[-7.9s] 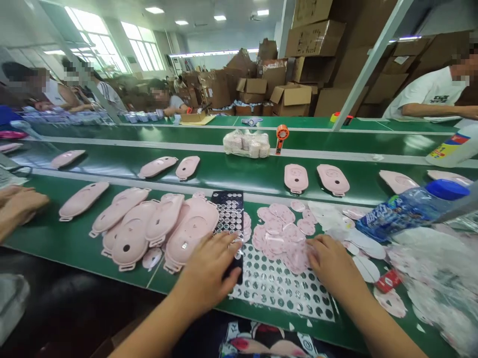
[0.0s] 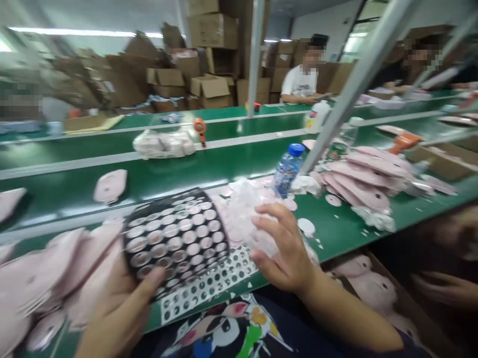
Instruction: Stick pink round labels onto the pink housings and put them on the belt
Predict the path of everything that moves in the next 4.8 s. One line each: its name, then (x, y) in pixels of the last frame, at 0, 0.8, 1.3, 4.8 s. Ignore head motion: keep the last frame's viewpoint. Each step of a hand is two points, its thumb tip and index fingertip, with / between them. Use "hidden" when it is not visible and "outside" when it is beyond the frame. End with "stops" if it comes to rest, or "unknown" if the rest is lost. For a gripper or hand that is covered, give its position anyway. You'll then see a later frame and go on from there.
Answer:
black sticker sheet: (176, 242) (185, 234) (158, 264) hidden
pink oval housing: (111, 186) (111, 186) (111, 186) (200, 177)
left hand: (163, 263)/(154, 234) (139, 325)/(125, 242) (140, 291)/(108, 234) (197, 170)/(190, 169)
right hand: (250, 248)/(248, 218) (217, 236)/(229, 191) (173, 300)/(172, 209) unknown

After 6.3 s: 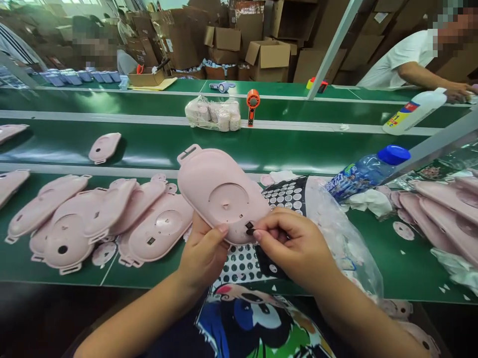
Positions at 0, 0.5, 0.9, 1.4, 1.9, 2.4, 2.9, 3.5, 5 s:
black sticker sheet: (285, 204) (285, 204) (285, 204) (285, 204) (285, 204) (279, 230) (284, 231) (284, 233) (446, 217)
pink oval housing: (223, 194) (219, 194) (220, 193) (206, 193) (191, 195) (191, 198) (184, 200) (185, 205) (189, 188)
small black round sticker: (250, 228) (251, 228) (251, 226) (223, 221) (198, 217) (198, 220) (192, 221) (193, 230) (198, 215)
left hand: (227, 221)/(207, 185) (227, 222)/(206, 184) (228, 220)/(206, 183) (227, 235)/(203, 190) (192, 198)/(185, 176) (188, 200)/(178, 179) (179, 204)/(171, 182) (180, 211)/(174, 187) (201, 198)/(191, 174)
right hand: (260, 233)/(257, 237) (261, 231)/(258, 237) (261, 228)/(259, 234) (253, 233)/(263, 191) (275, 180)/(267, 176) (265, 184)/(262, 180) (268, 182)/(266, 179) (280, 189)/(265, 188) (412, 222)/(458, 186)

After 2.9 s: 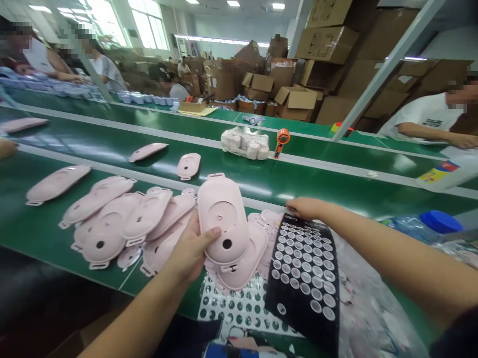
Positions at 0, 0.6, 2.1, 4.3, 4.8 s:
black sticker sheet: (305, 273) (304, 275) outside stops
pink oval housing: (223, 221) (224, 227) (231, 212) hidden hidden
left hand: (221, 225)/(213, 202) (222, 233)/(215, 207) (241, 223)/(234, 199) unknown
right hand: (293, 215)/(290, 211) (305, 226)/(289, 221) (477, 306)/outside outside outside

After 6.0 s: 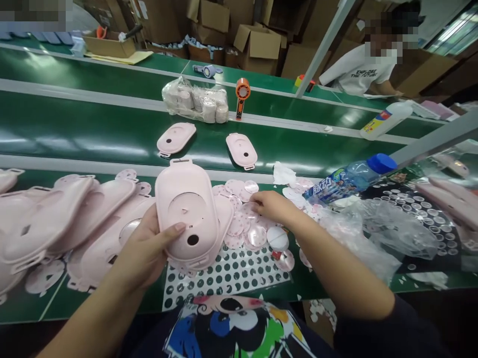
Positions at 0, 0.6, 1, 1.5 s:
pink oval housing: (187, 212) (219, 213) (220, 215) (226, 223)
small black round sticker: (193, 240) (219, 244) (224, 251) (233, 259)
pink round label: (250, 208) (215, 216) (221, 219) (224, 228)
left hand: (187, 218)/(177, 191) (218, 223)/(210, 196) (218, 220)/(209, 198) (225, 232)/(216, 206)
right hand: (254, 206)/(251, 208) (234, 220)/(216, 222) (238, 208)/(227, 201) (237, 224)/(228, 212)

